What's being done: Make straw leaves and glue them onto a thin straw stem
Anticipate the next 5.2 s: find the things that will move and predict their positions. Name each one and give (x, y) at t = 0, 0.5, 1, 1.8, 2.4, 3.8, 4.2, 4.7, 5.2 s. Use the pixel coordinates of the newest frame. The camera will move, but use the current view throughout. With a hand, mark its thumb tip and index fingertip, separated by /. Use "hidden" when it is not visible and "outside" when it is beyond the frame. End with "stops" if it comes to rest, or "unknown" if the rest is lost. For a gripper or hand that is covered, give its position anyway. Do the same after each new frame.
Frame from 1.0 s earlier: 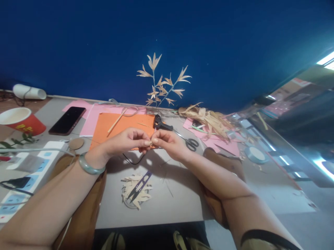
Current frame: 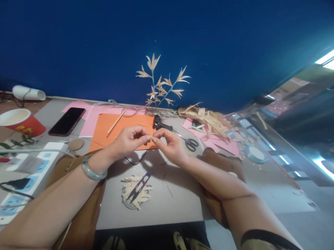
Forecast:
left hand: (152, 137)/(149, 140) (150, 137)/(148, 141) (150, 137)/(155, 135) (152, 137)/(149, 139) (153, 137)/(150, 139) (152, 137)/(151, 138) (153, 138)/(149, 142) (154, 137)/(151, 141) (156, 135)/(150, 138)

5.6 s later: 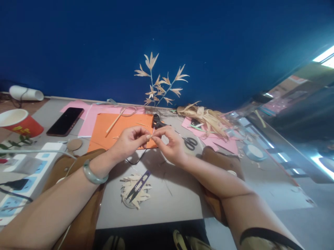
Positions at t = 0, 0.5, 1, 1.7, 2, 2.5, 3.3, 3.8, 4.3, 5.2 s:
left hand: (154, 135)/(150, 138) (151, 134)/(147, 137) (153, 137)/(152, 137) (150, 134)/(146, 138) (151, 136)/(148, 140) (152, 138)/(145, 145) (148, 136)/(144, 140) (150, 137)/(144, 141) (148, 137)/(144, 140) (149, 139)/(147, 140)

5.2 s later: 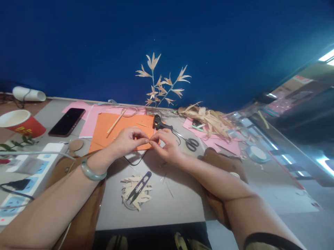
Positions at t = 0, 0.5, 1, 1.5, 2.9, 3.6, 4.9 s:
small pale straw leaf: (149, 140) (145, 138) (126, 125) (124, 140) (119, 136) stops
left hand: (150, 140)/(148, 140) (149, 135)/(148, 138) (128, 124)/(127, 125) (125, 134)/(125, 133) (116, 129)/(119, 130) (114, 139)/(117, 138) (113, 135)/(117, 134)
right hand: (151, 141)/(152, 144) (150, 140)/(151, 144) (147, 148)/(145, 150) (142, 156)/(142, 158) stops

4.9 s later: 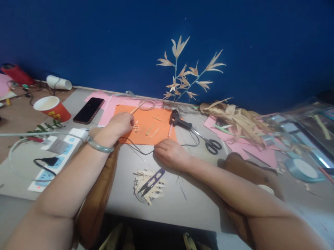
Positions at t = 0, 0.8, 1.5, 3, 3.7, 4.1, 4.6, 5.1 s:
left hand: (129, 127)/(132, 126) (129, 123)/(131, 123) (131, 120)/(131, 120) (129, 124)/(132, 123) (133, 129)/(136, 131) (134, 126)/(135, 127) (135, 131)/(136, 132) (147, 133)/(146, 132)
right hand: (157, 152)/(156, 154) (156, 152)/(156, 154) (157, 152)/(155, 154) (157, 152)/(155, 154) (157, 152)/(155, 154) (157, 152)/(155, 154) (156, 152)/(155, 154) (156, 143)/(157, 137)

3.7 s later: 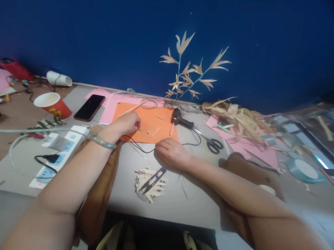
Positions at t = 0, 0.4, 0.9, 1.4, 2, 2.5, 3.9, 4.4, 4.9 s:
left hand: (135, 128)/(138, 129) (136, 124)/(137, 126) (136, 129)/(138, 131) (149, 131)/(147, 130) (147, 126)/(146, 127) (157, 135)/(158, 133) (128, 119)/(130, 118) (128, 122)/(132, 122) (131, 120)/(132, 121)
right hand: (158, 151)/(157, 153) (158, 151)/(156, 153) (158, 150)/(156, 153) (158, 142)/(159, 136) (163, 134)/(164, 139) (163, 134)/(163, 138) (160, 141)/(157, 142) stops

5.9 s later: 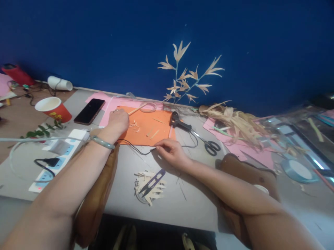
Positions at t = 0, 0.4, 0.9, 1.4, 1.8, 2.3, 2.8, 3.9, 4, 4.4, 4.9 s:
left hand: (125, 122)/(127, 122) (124, 118)/(125, 119) (126, 120)/(128, 120) (133, 123)/(135, 123) (131, 122)/(133, 122) (131, 123)/(132, 124) (131, 121)/(131, 121) (133, 126)/(133, 127) (134, 127)/(134, 127) (132, 124)/(133, 123) (136, 127)/(135, 129)

